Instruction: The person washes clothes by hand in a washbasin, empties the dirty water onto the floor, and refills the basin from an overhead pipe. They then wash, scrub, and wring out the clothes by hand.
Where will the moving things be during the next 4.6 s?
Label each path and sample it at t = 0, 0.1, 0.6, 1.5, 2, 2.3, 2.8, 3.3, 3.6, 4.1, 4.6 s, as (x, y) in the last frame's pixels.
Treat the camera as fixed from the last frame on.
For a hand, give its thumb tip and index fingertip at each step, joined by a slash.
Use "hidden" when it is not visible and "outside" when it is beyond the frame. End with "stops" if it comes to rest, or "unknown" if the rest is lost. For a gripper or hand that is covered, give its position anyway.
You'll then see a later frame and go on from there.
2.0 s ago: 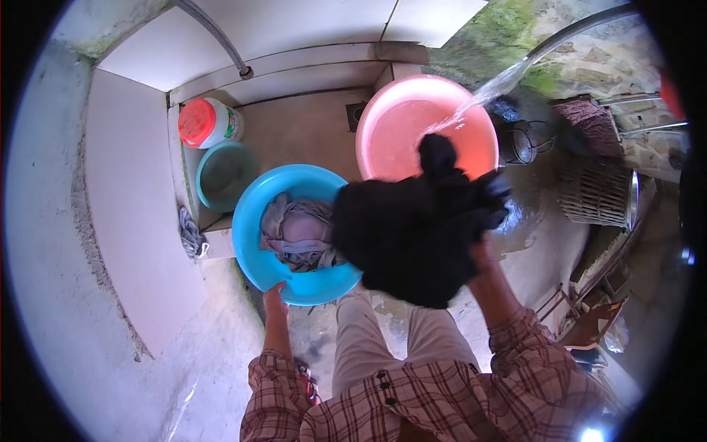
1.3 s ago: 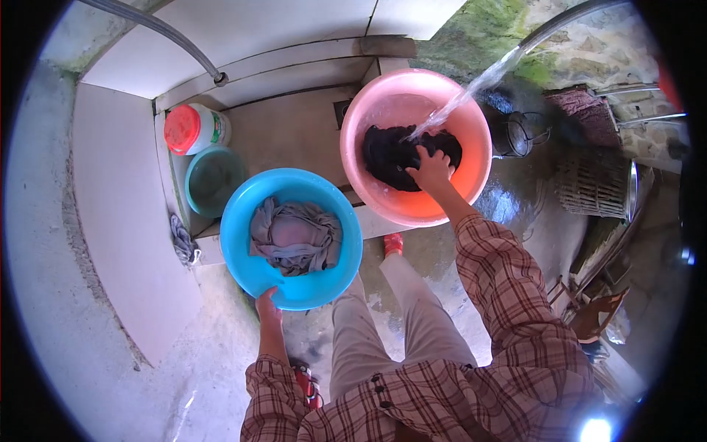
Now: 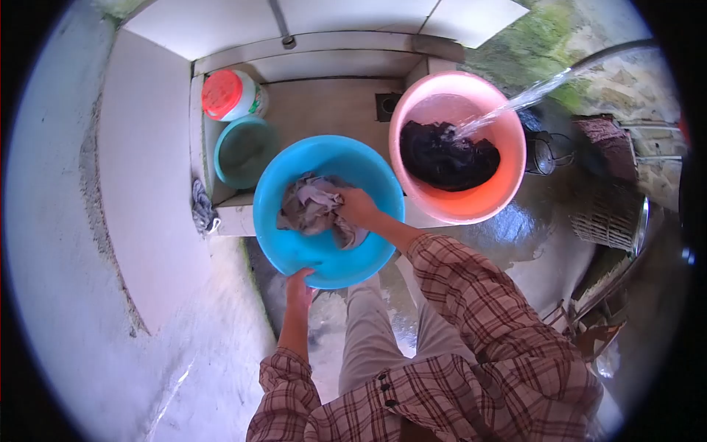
blue plastic basin: (328, 212) (329, 213) (328, 213) (327, 214) (328, 213) (328, 213) (326, 209) (321, 184) (337, 165) (446, 135) (565, 162)
beige-pink garment: (320, 208) (331, 207) (506, 172) (427, 184) (439, 172) (449, 163) (447, 165) (467, 185) stops
small grey-lilac cloth: hidden (318, 213) (318, 213) (318, 213) (318, 213) (318, 213) (318, 213) (276, 189) (385, 171) (474, 159) (473, 160)
left hand: (311, 271)/(307, 261) (311, 271)/(307, 261) (316, 272)/(309, 261) (316, 272)/(310, 261) (315, 271)/(310, 262) (316, 271)/(310, 260) (311, 272)/(303, 261) (310, 274)/(291, 259) (320, 262)/(299, 242) (414, 217)/(381, 189) (527, 190)/(511, 182)
right hand: (342, 209)/(330, 193) (351, 206)/(341, 188) (538, 180)/(529, 158) (422, 200)/(421, 164) (464, 180)/(464, 164) (450, 175)/(453, 152) (442, 175)/(448, 157) (306, 213)/(289, 187) (421, 173)/(415, 166) (492, 201)/(501, 183) (539, 270)/(536, 268)

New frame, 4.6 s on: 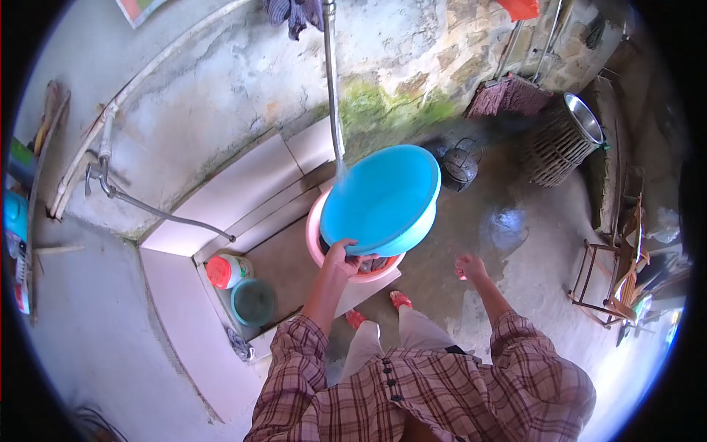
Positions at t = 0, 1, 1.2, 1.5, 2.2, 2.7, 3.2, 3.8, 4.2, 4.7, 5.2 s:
blue plastic basin: (379, 202) (289, 174) (307, 199) (288, 225) (269, 244) (265, 229) (259, 215) (239, 297) (241, 339) (234, 363) (237, 370)
left hand: (355, 240)/(355, 240) (300, 227)/(296, 220) (297, 251)/(291, 245) (287, 279)/(281, 273) (254, 290)/(232, 275) (249, 275)/(226, 250) (242, 276)/(223, 252) (232, 342)/(215, 323) (243, 380)/(222, 362) (247, 399)/(222, 387) (249, 402)/(224, 393)
right hand: (456, 263)/(456, 263) (469, 277)/(465, 283) (464, 273)/(461, 278) (454, 270)/(452, 276) (445, 280)/(444, 286) (456, 300)/(456, 303) (450, 295)/(451, 301) (450, 293)/(450, 298) (448, 293)/(448, 297) (444, 287)/(445, 290) (439, 281)/(441, 284)

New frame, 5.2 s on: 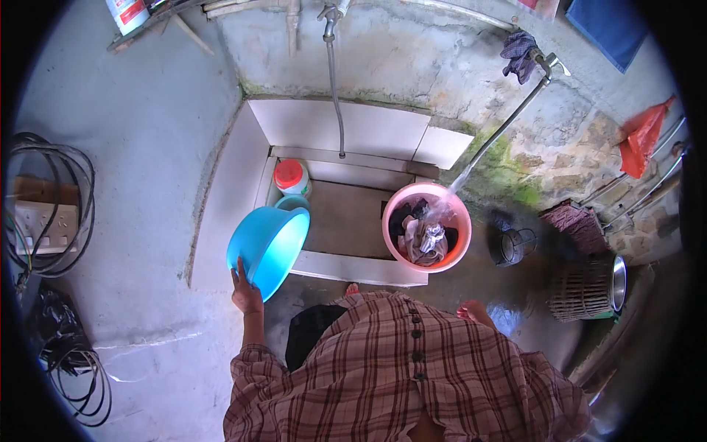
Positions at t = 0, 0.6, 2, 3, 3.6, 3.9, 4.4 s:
blue plastic basin: (267, 250) (269, 256) (277, 251) (291, 257) stops
left hand: (248, 284)/(237, 259) (247, 288)/(236, 264) (258, 283)/(242, 271) (281, 289)/(279, 289) (268, 288)/(267, 290) (267, 284)/(259, 282) (277, 276)/(274, 273)
right hand: (462, 303)/(461, 307) (462, 308)/(460, 312) (459, 311)/(458, 314) (462, 320)/(464, 322) (460, 317)/(461, 318) (457, 313)/(457, 315) (452, 320)/(452, 322)

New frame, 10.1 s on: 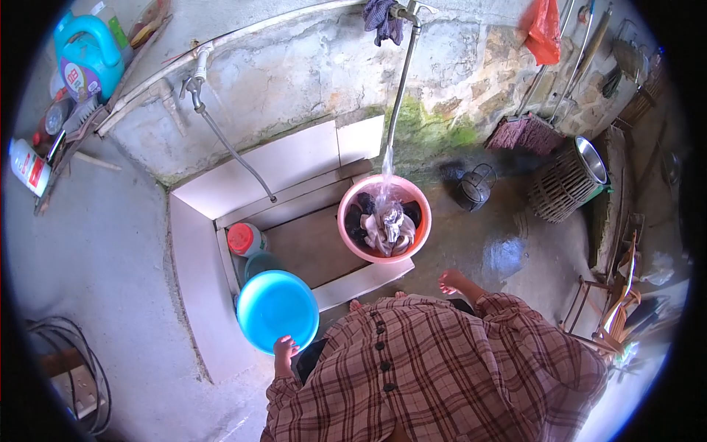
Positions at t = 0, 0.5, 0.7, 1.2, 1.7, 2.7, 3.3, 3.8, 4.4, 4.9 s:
beige-pink garment: (386, 234) (386, 234) (386, 234) (386, 234) (386, 234) (386, 234) (386, 234) (385, 230) (390, 231) (388, 217)
left hand: (292, 339)/(290, 336) (292, 339)/(290, 336) (292, 339)/(290, 336) (290, 338)/(288, 334) (291, 350)/(290, 346) (286, 342)/(284, 338) (336, 260)/(332, 248) (381, 235)/(375, 209) (386, 240)/(377, 225) (387, 238)/(378, 223)
right hand: (438, 281)/(439, 285) (437, 281)/(439, 285) (438, 280)/(439, 285) (449, 181)/(448, 184) (422, 11)/(439, 2) (435, 14)/(432, 21) (387, 235)/(385, 210) (391, 214)/(390, 200) (388, 217)/(386, 201) (386, 217)/(385, 201)

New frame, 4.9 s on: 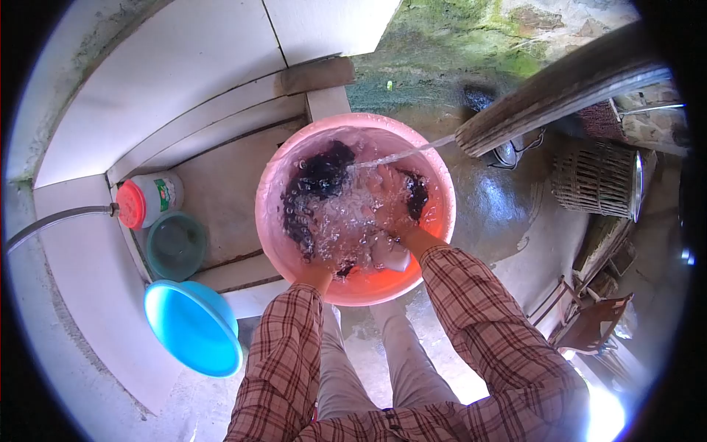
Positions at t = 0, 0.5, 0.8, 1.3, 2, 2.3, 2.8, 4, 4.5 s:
black garment: (314, 186) (316, 195) (322, 228) (322, 228) (322, 228) (322, 228) (322, 228) (331, 182) (325, 186)
beige-pink garment: (367, 230) (374, 252) (408, 312) (408, 312) (408, 312) (408, 312) (408, 312) (375, 245) (383, 250)
left hand: (358, 235)/(346, 204) (348, 227)/(339, 196) (347, 225)/(340, 204) (345, 187)/(354, 186) (365, 212)/(365, 203) (331, 198)/(349, 197) (390, 240)/(396, 243) (355, 220)/(332, 206) (343, 202)/(334, 209)
right hand: (365, 205)/(370, 171) (363, 199)/(368, 171) (368, 176)/(376, 155) (346, 276)/(333, 277) (370, 160)/(364, 153) (385, 153)/(356, 159) (328, 172)/(328, 169) (368, 206)/(367, 186) (370, 172)/(372, 167)

